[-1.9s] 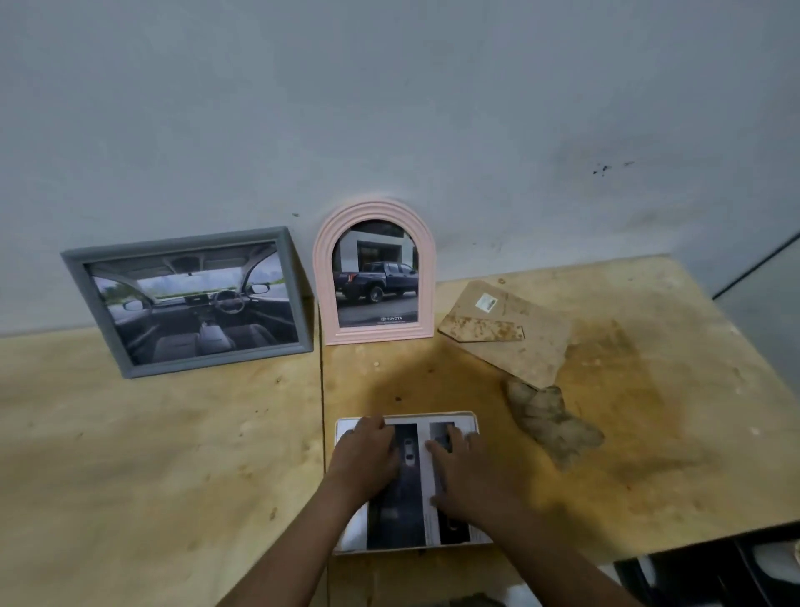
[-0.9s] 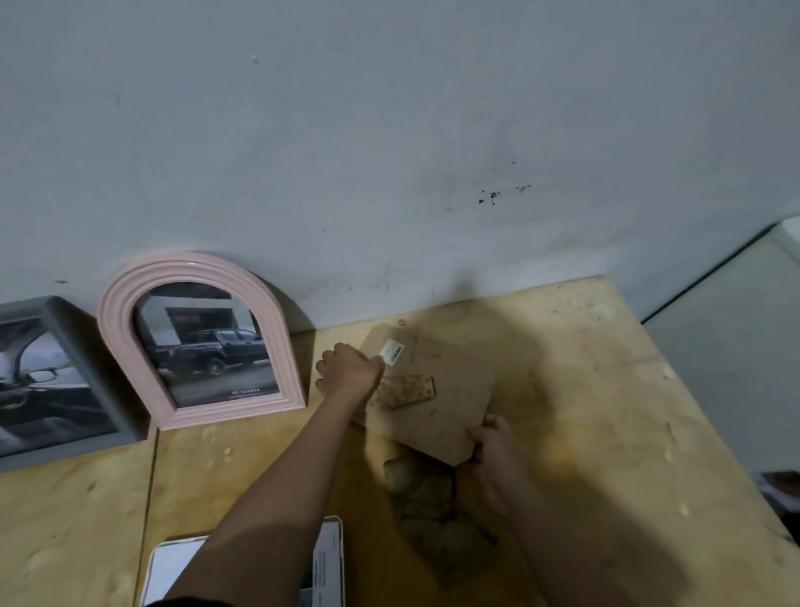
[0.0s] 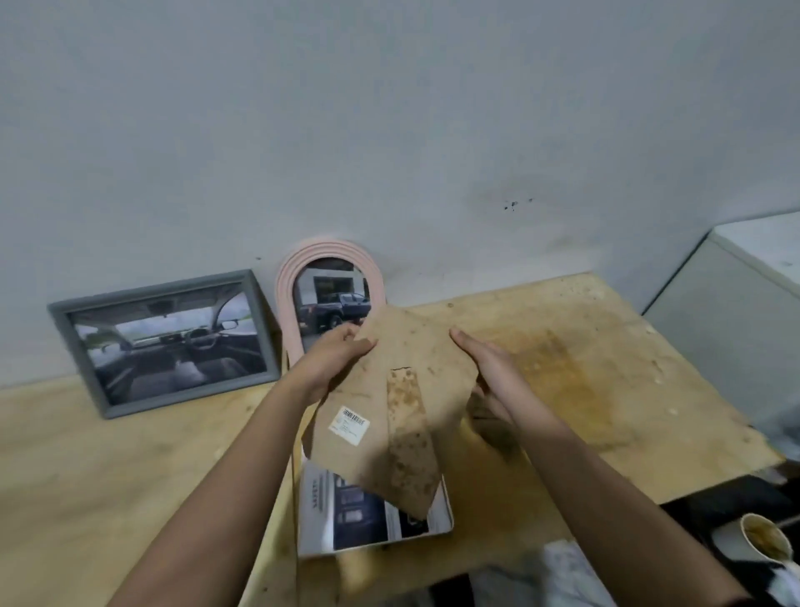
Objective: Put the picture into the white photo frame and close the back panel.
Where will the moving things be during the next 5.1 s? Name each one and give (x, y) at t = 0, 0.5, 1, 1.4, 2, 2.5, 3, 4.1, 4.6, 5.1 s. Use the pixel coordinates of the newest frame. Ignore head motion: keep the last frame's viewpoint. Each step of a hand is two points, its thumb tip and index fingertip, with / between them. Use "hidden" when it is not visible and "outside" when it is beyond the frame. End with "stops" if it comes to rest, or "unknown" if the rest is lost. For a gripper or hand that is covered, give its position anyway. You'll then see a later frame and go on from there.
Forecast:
brown back panel with stand: (394, 403) (328, 451) (388, 493) (370, 491) (368, 490) (375, 488) stops
left hand: (377, 338)/(376, 343) (278, 474)/(250, 461) (302, 539)/(309, 552) (295, 547)/(299, 554) (306, 537)/(303, 546) (339, 538)/(312, 527) (342, 545)/(308, 520) (341, 538)/(313, 488) (373, 533)/(337, 477) (367, 527)/(347, 449)
right hand: (452, 331)/(441, 335) (384, 458)/(385, 440) (436, 479)/(448, 462) (417, 472)/(429, 449) (436, 500)/(440, 474) (431, 506)/(447, 467) (428, 507)/(439, 482) (407, 531)/(429, 488) (409, 551)/(419, 504) (402, 514)/(411, 444)

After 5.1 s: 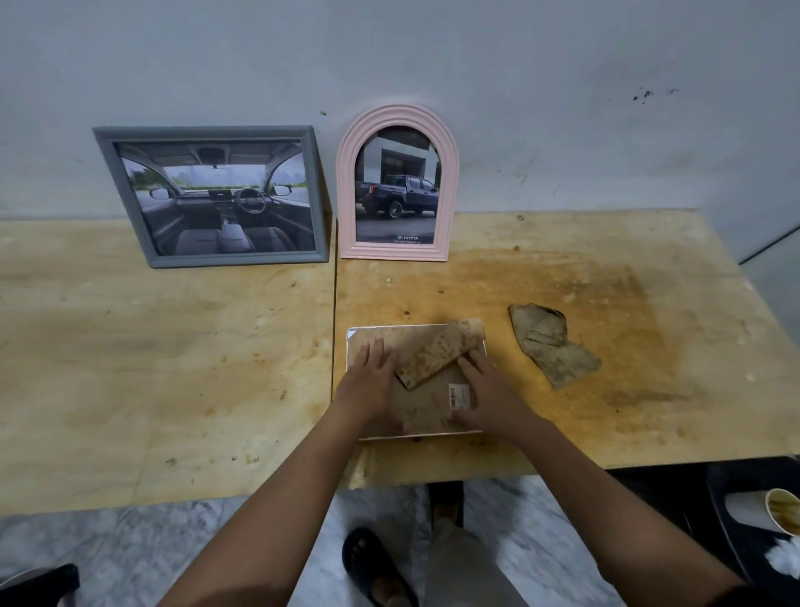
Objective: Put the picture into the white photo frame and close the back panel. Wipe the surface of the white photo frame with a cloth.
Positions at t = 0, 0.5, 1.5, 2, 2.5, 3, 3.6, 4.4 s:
white photo frame: (419, 380) (419, 380) (419, 380) (420, 381) (418, 375) (440, 320) (431, 357) (430, 359)
left hand: (404, 414)/(394, 340) (404, 417)/(395, 339) (399, 405)/(391, 336) (403, 414)/(361, 350) (371, 375)/(352, 349) (351, 321)/(364, 313) (360, 391)/(370, 388) (358, 389)/(357, 371)
right hand: (442, 410)/(460, 348) (436, 419)/(440, 348) (434, 421)/(441, 346) (458, 407)/(480, 362) (478, 376)/(488, 358) (521, 319)/(511, 326) (504, 355)/(501, 343) (552, 348)/(553, 342)

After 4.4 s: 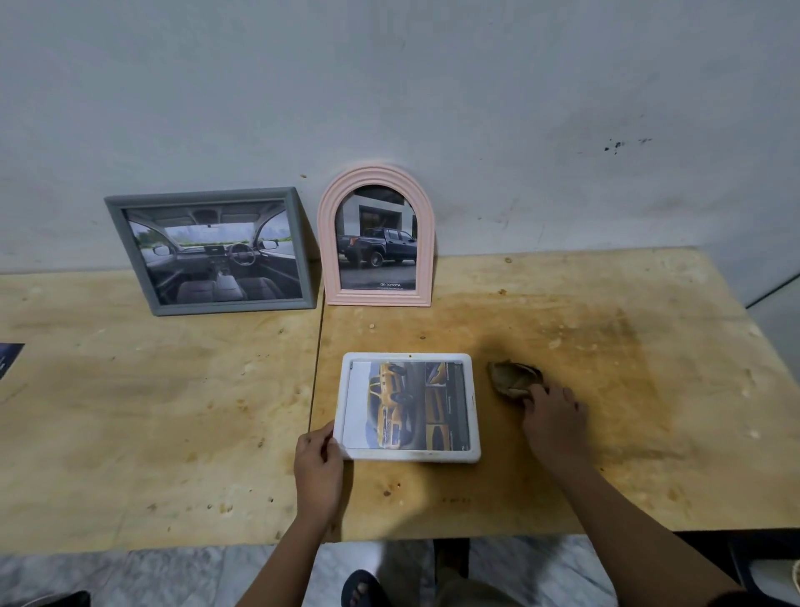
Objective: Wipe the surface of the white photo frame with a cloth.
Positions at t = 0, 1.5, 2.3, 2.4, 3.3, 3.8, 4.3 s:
brown cloth: (525, 388) (420, 359) (366, 384) (366, 386) (358, 432) (372, 443) (391, 457)
left hand: (330, 439)/(332, 420) (335, 437)/(335, 420) (338, 437)/(336, 420) (338, 437)/(335, 421) (338, 455)/(337, 440) (331, 394)/(336, 394) (343, 395)/(345, 396)
right hand: (530, 398)/(533, 391) (406, 371)/(422, 353) (339, 399)/(334, 384) (340, 402)/(333, 387) (344, 433)/(331, 412) (342, 460)/(334, 434) (375, 481)/(360, 471)

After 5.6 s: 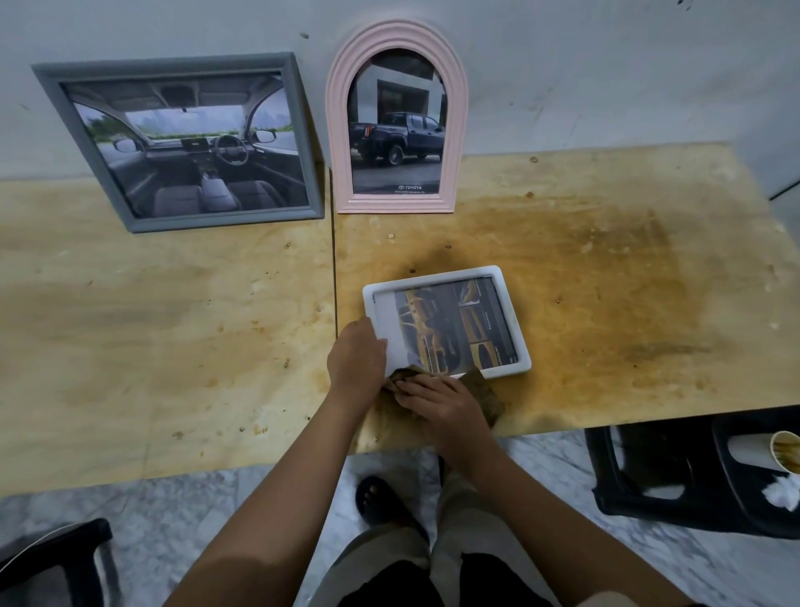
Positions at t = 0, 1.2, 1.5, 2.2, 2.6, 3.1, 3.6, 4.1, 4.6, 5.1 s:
brown cloth: (452, 394) (542, 377) (547, 378) (522, 333) (500, 278) (483, 293) (472, 311) (456, 340) (496, 339) (582, 323)
left hand: (379, 330)/(369, 325) (375, 344)/(367, 335) (376, 338)/(356, 312) (380, 340)/(361, 316) (383, 336)/(361, 314) (379, 337)/(358, 314) (380, 337)/(357, 315) (380, 336)/(358, 315) (378, 336)/(357, 316) (383, 333)/(368, 316)
right hand: (411, 408)/(398, 397) (526, 381)/(517, 359) (516, 378)/(519, 354) (510, 339)/(508, 320) (485, 277)/(485, 255) (484, 312)/(465, 282) (446, 319)/(427, 286) (442, 355)/(394, 345) (484, 362)/(462, 364) (601, 296)/(573, 298)

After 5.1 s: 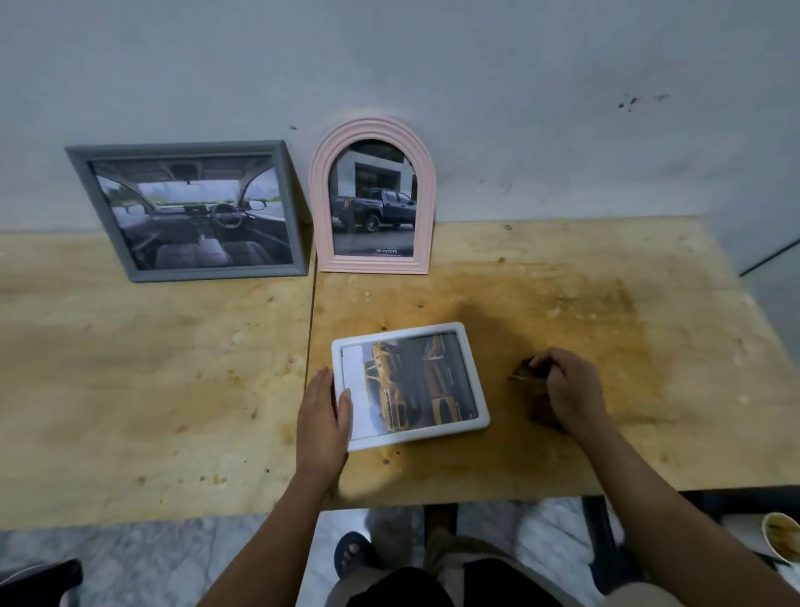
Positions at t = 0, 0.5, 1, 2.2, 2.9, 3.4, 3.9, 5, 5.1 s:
white photo frame: (409, 384) (410, 382) (418, 384) (531, 211) (524, 219) (520, 225) stops
brown cloth: (540, 388) (555, 375) (555, 375) (555, 375) (555, 375) (555, 375) (555, 375) (532, 392) (512, 390)
left hand: (346, 388)/(338, 370) (348, 418)/(327, 394) (358, 417)/(348, 395) (493, 162)/(497, 151) unknown
right hand: (558, 363)/(532, 363) (485, 350)/(483, 326) (462, 329)/(455, 323) unknown

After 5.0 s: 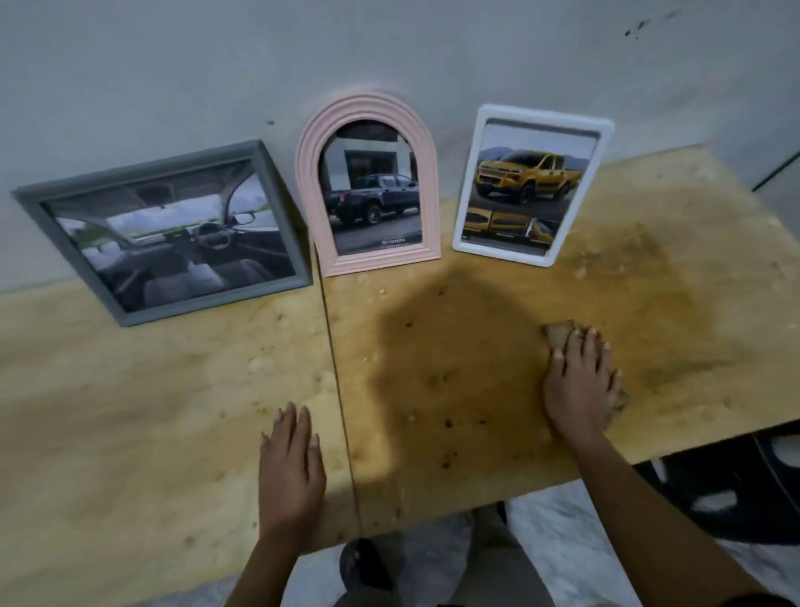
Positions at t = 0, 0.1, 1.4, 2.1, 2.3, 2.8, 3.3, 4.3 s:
brown cloth: (579, 363) (559, 365) (519, 465) (357, 516) (335, 449) (120, 341) outside (17, 474)
left hand: (315, 438)/(303, 412) (308, 451)/(298, 420) (290, 477)/(285, 436) (297, 471)/(296, 438) (309, 460)/(338, 469) (107, 332)/(127, 372) outside (56, 380)/(95, 368)
right hand: (563, 353)/(580, 331) (538, 351)/(559, 330) (505, 457)/(508, 437) (389, 455)/(376, 483) (373, 407)/(355, 403) (178, 183)/(146, 181) (13, 295)/(70, 266) (154, 425)/(165, 331)

